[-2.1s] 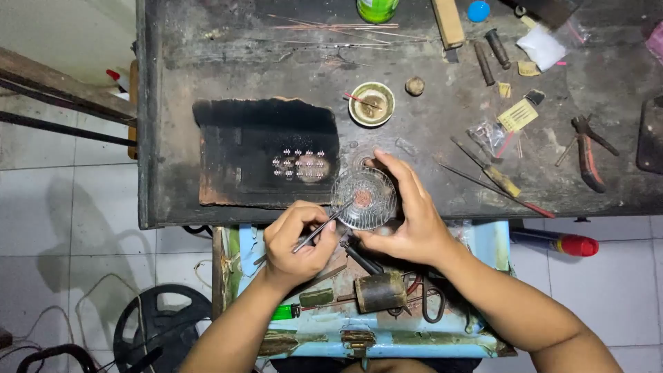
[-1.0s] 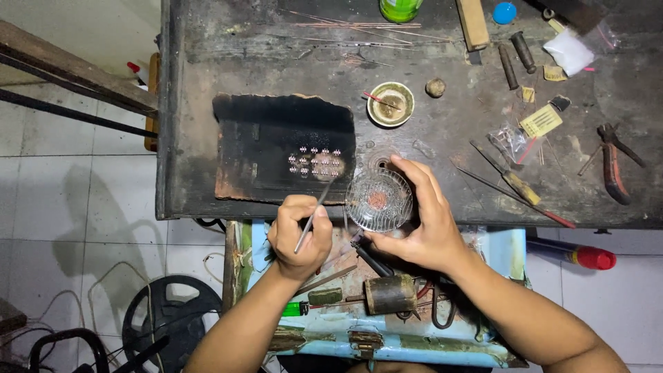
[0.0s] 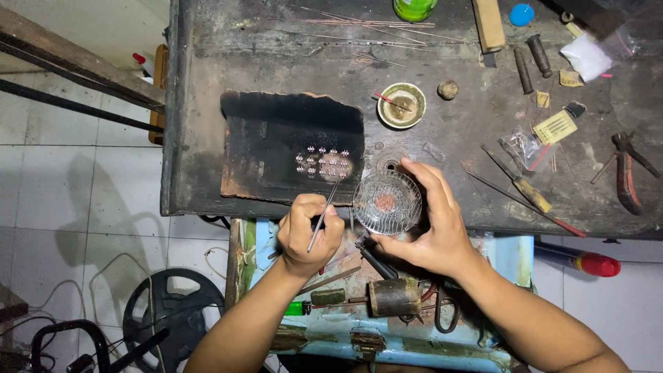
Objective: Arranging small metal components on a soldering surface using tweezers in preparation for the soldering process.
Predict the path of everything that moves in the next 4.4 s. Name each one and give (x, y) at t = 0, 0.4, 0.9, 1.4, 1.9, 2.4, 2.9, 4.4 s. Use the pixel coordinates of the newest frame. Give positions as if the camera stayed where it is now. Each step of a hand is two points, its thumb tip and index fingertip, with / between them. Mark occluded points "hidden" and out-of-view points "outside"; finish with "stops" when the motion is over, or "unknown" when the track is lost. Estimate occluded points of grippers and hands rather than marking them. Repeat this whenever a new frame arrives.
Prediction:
metal tweezers: (323, 214) (343, 241) (349, 233) (351, 231) (319, 217) (321, 216) (341, 246) (311, 211)
left hand: (327, 204)/(324, 217) (356, 229)/(347, 238) (359, 224)/(352, 232) (359, 223)/(352, 232) (324, 204)/(321, 215) (326, 201)/(323, 212) (355, 231)/(347, 240) (312, 196)/(312, 210)

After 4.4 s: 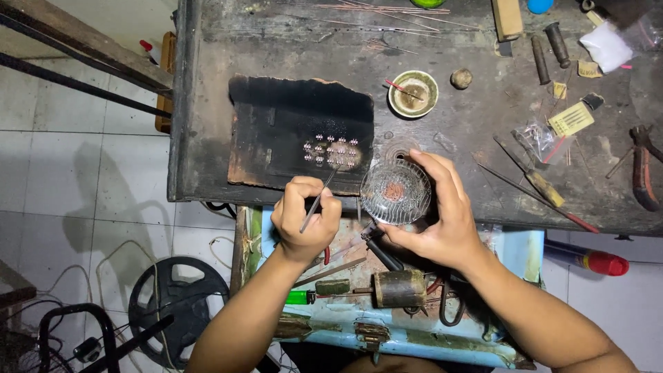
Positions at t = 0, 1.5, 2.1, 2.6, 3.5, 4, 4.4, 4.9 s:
metal tweezers: (318, 200) (321, 211) (315, 197) (317, 199) (318, 196) (318, 196) (333, 223) (361, 225)
left hand: (320, 185)/(320, 199) (331, 198)/(326, 207) (319, 183)/(318, 194) (321, 184)/(319, 197) (321, 182)/(320, 194) (321, 183)/(320, 195) (344, 209)/(339, 218) (369, 213)/(364, 223)

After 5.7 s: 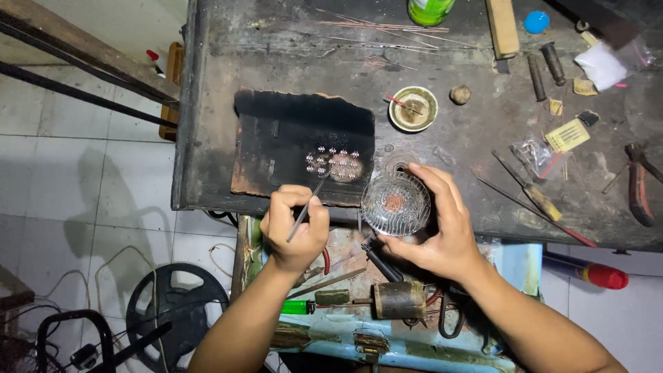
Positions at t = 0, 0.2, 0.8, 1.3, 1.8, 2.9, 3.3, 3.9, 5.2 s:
metal tweezers: (308, 206) (311, 205) (315, 218) (312, 207) (314, 207) (358, 237) (362, 234) (362, 231) (310, 208)
left hand: (311, 193)/(309, 207) (313, 193)/(313, 205) (322, 203)/(318, 214) (316, 194)/(314, 207) (314, 196)/(315, 209) (370, 230)/(363, 236) (370, 224)/(365, 232) (369, 222)/(363, 232) (311, 198)/(310, 212)

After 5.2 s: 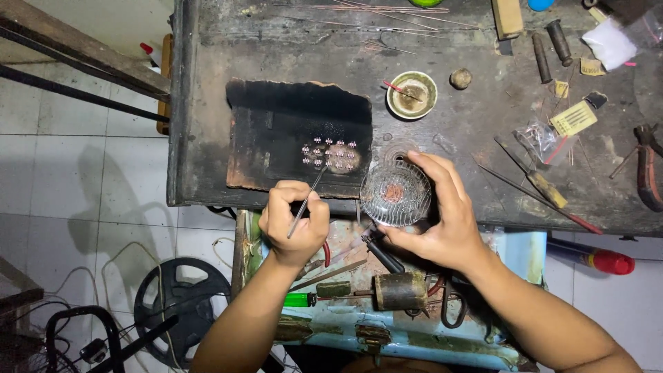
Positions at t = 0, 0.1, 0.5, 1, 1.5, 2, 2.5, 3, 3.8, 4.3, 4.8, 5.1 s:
metal tweezers: (307, 201) (307, 201) (306, 201) (356, 229) (364, 228) (362, 228) (361, 230) (299, 214) (291, 200) (291, 202) (355, 229) (358, 226)
ribbed clear glass dish: (396, 192) (396, 192) (396, 193) (398, 198) (401, 206) (399, 208) (400, 210) (396, 211) (394, 190) stops
left hand: (307, 190)/(307, 204) (307, 190)/(307, 203) (308, 190)/(307, 203) (363, 219)/(358, 227) (371, 220)/(363, 227) (369, 220)/(362, 229) (369, 221)/(363, 229) (301, 200)/(300, 213) (294, 186)/(295, 199) (292, 190)/(292, 203) (364, 220)/(359, 228) (365, 216)/(360, 226)
right hand: (382, 226)/(411, 155) (382, 225)/(411, 155) (382, 226)/(413, 156) (381, 227)/(415, 160) (379, 235)/(417, 168) (379, 236)/(416, 171) (378, 237)/(415, 173) (377, 238)/(417, 170) (380, 223)/(414, 159) (380, 222)/(416, 161) (381, 222)/(411, 164) (383, 222)/(411, 164)

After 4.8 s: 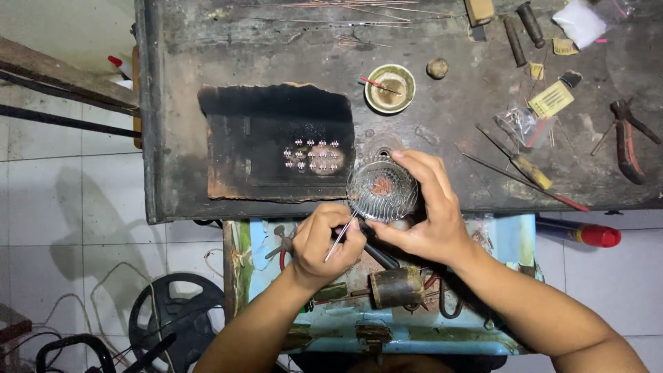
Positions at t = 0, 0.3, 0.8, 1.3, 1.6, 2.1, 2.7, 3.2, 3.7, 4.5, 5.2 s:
metal tweezers: (345, 228) (348, 225) (327, 234) (275, 203) (276, 204) (309, 232) (354, 226) (349, 227) (275, 209) (273, 206) (262, 202)
left hand: (354, 218)/(350, 227) (354, 214)/(350, 224) (339, 216)/(335, 225) (274, 192)/(273, 207) (276, 191)/(276, 206) (319, 217)/(313, 227) (362, 215)/(357, 223) (360, 216)/(357, 223) (276, 195)/(276, 210) (268, 194)/(274, 206) (256, 191)/(263, 203)

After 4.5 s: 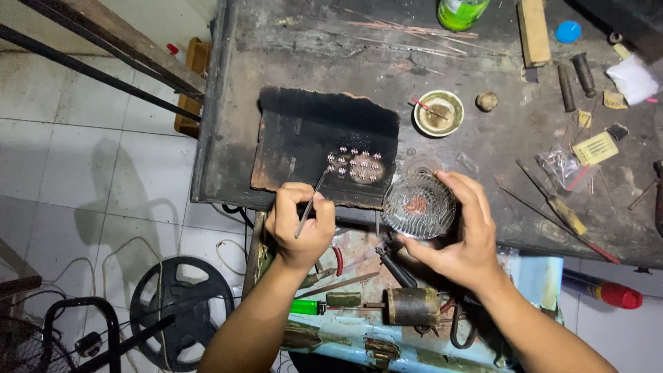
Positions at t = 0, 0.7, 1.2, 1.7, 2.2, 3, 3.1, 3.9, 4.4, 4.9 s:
metal tweezers: (311, 203) (302, 198) (305, 200) (305, 199) (303, 197) (307, 202) (317, 216) (382, 237) (351, 236) (353, 202)
left hand: (308, 191)/(312, 203) (298, 186)/(302, 199) (303, 188)/(307, 198) (305, 187)/(307, 199) (301, 185)/(305, 196) (311, 189)/(309, 202) (326, 202)/(321, 212) (392, 228)/(386, 236) (364, 221)/(360, 229) (355, 190)/(352, 201)

